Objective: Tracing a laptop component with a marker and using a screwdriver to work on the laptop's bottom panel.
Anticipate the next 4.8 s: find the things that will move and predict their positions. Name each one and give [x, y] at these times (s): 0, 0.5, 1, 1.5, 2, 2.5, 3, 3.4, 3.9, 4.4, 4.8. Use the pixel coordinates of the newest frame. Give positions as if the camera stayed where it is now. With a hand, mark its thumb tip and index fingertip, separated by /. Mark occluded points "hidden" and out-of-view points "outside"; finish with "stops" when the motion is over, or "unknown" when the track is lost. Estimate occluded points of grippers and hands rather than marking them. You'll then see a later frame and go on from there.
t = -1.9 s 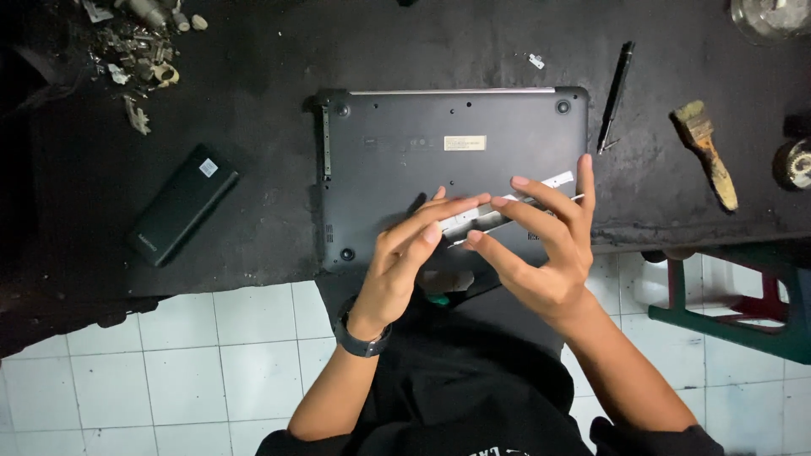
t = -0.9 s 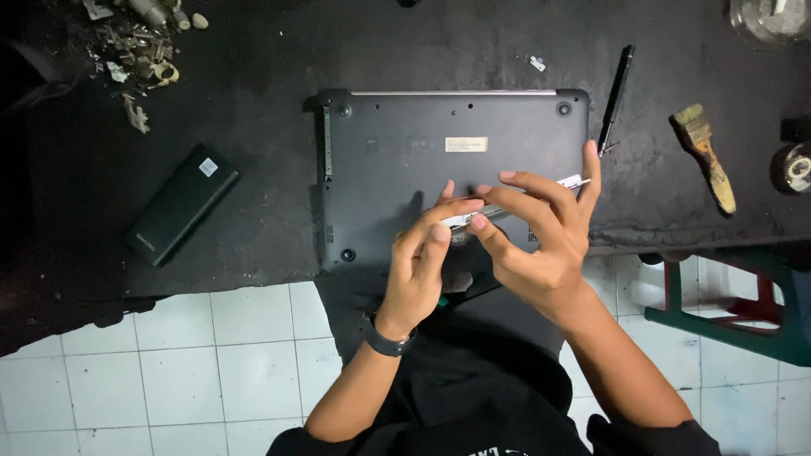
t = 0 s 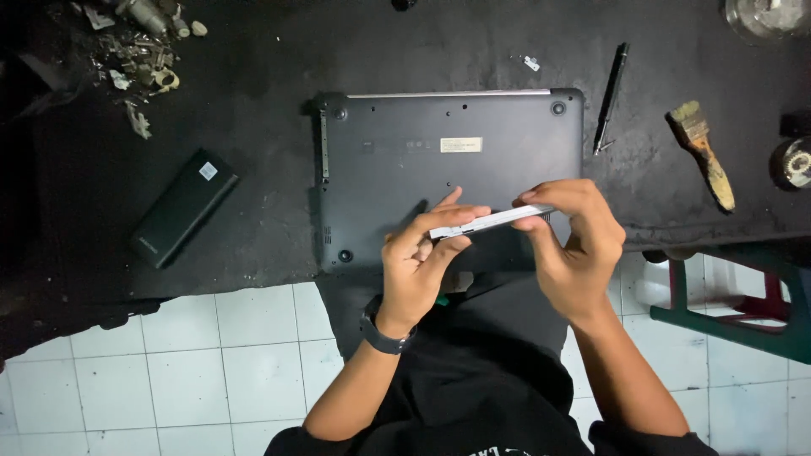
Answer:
silver laptop optical drive: [492, 222] [498, 254] [493, 282] [439, 275] [444, 278] [452, 273] [444, 283] [442, 296] [452, 271] [453, 249] [467, 266]
left hand: [475, 235]/[476, 214] [474, 266]/[490, 243] [456, 294]/[453, 273] [379, 268]/[381, 242] [422, 273]/[407, 257] [447, 283]/[430, 269] [453, 290]/[439, 282] [437, 301]/[425, 287] [437, 276]/[421, 280] [405, 240]/[412, 231] [416, 252]/[428, 238]
right hand: [516, 211]/[529, 195] [535, 245]/[545, 231] [569, 295]/[529, 272] [531, 303]/[503, 264] [515, 313]/[495, 271] [511, 278]/[508, 271] [505, 289]/[497, 276] [528, 316]/[488, 295] [493, 283]/[486, 244] [508, 243]/[500, 228] [519, 249]/[509, 252]

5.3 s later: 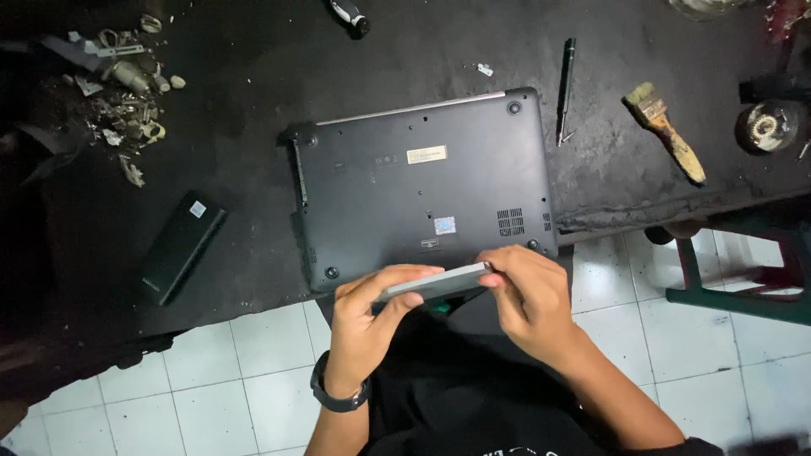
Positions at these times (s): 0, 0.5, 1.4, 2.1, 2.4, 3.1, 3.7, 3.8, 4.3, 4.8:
silver laptop optical drive: [435, 282] [469, 301] [433, 277] [455, 336] [451, 329] [466, 311] [471, 306] [463, 285] [443, 286] [433, 268]
left hand: [418, 292]/[430, 276] [455, 309]/[460, 294] [420, 286]/[418, 267] [453, 338]/[482, 265] [408, 310]/[466, 298] [442, 301]/[445, 273] [450, 285]/[452, 255] [418, 273]/[406, 238] [394, 297]/[368, 260] [390, 270]/[369, 229]
right hand: [489, 269]/[484, 271] [498, 292]/[485, 292] [495, 264]/[483, 266] [470, 292]/[451, 287] [477, 292]/[467, 275] [488, 284]/[477, 276] [489, 279]/[475, 265] [513, 273]/[490, 258] [516, 282]/[492, 263] [503, 276]/[487, 258]

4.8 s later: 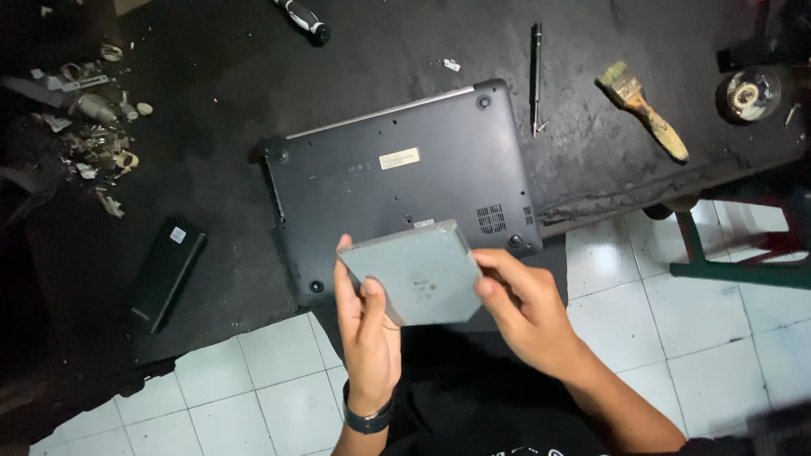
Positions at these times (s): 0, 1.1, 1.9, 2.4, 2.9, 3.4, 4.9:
silver laptop optical drive: [413, 275] [414, 287] [405, 278] [381, 209] [387, 200] stops
slim black precision screwdriver: [536, 79] [536, 79] [536, 79] [538, 72] [495, 178] [449, 311] [424, 310]
left hand: [368, 283]/[345, 241] [382, 281]/[355, 242] [377, 280]/[363, 266] [375, 208]/[332, 166] [358, 246]/[339, 199] [426, 332]/[446, 326] [431, 315]/[449, 301]
right hand: [480, 281]/[464, 261] [449, 330]/[450, 289] [475, 255]/[453, 238] [521, 101]/[552, 107] [530, 187]/[525, 193] [481, 304]/[482, 295] [529, 145]/[529, 147]

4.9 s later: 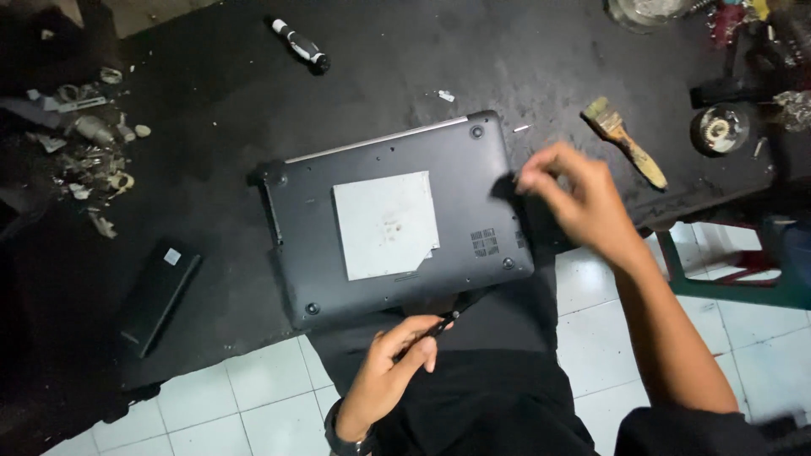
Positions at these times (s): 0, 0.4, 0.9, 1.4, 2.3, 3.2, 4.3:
slim black precision screwdriver: [424, 336] [426, 327] [427, 336] [408, 336] [443, 234] [486, 25] [461, 37]
left hand: [431, 340]/[448, 326] [432, 330]/[446, 309] [428, 336]/[449, 318] [404, 341]/[424, 321] [350, 288]/[363, 264] [371, 205]/[335, 180] [383, 209]/[333, 207]
right hand: [525, 177]/[525, 179] [479, 299]/[484, 274] [499, 292]/[468, 302] [457, 95]/[459, 95] [459, 196]/[452, 209] [466, 43]/outside [444, 55]/outside

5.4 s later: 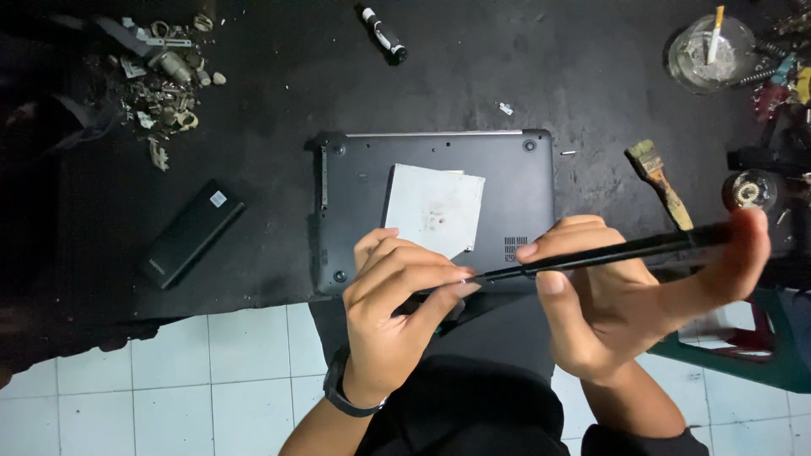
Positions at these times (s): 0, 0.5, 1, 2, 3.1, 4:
slim black precision screwdriver: [606, 255] [603, 308] [514, 313] [517, 218] [511, 113] [468, 143]
left hand: [472, 278]/[465, 279] [466, 273]/[462, 282] [456, 270]/[453, 280] [418, 243]/[417, 225] [460, 176]/[445, 152] [461, 180]/[443, 156]
right hand: [552, 256]/[741, 240] [530, 301]/[516, 283] [465, 287]/[562, 354] [484, 223]/[567, 191] [489, 131]/[543, 86] [465, 150]/[467, 126]

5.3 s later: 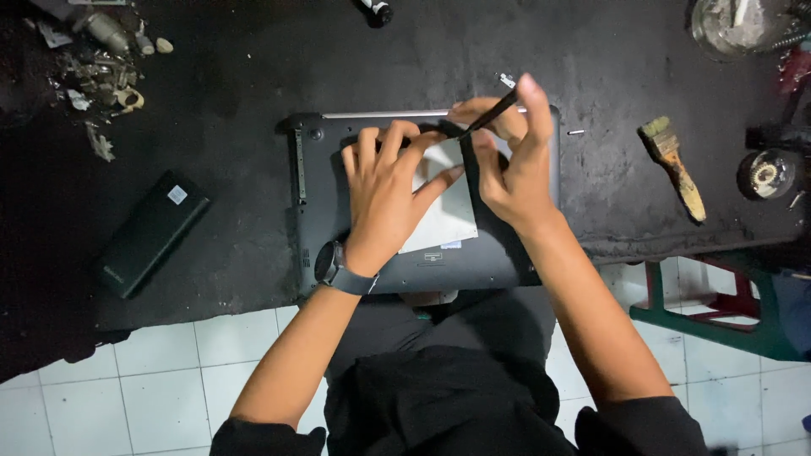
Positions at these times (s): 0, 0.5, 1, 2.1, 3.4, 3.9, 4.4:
silver laptop optical drive: [432, 196] [433, 196] [432, 197] [433, 196] [434, 196] [420, 205] [415, 177]
slim black precision screwdriver: [493, 111] [490, 114] [491, 119] [509, 109] [519, 105] [502, 85] [475, 124]
left hand: [461, 171]/[435, 147] [461, 170]/[435, 149] [461, 171]/[436, 149] [460, 169]/[439, 142] [461, 168]/[441, 143] [431, 165]/[429, 133] [391, 160]/[405, 132]
right hand: [477, 126]/[531, 75] [463, 128]/[521, 83] [468, 131]/[523, 90] [486, 120]/[545, 84] [488, 118]/[551, 80] [475, 136]/[459, 126] [460, 173]/[471, 164]

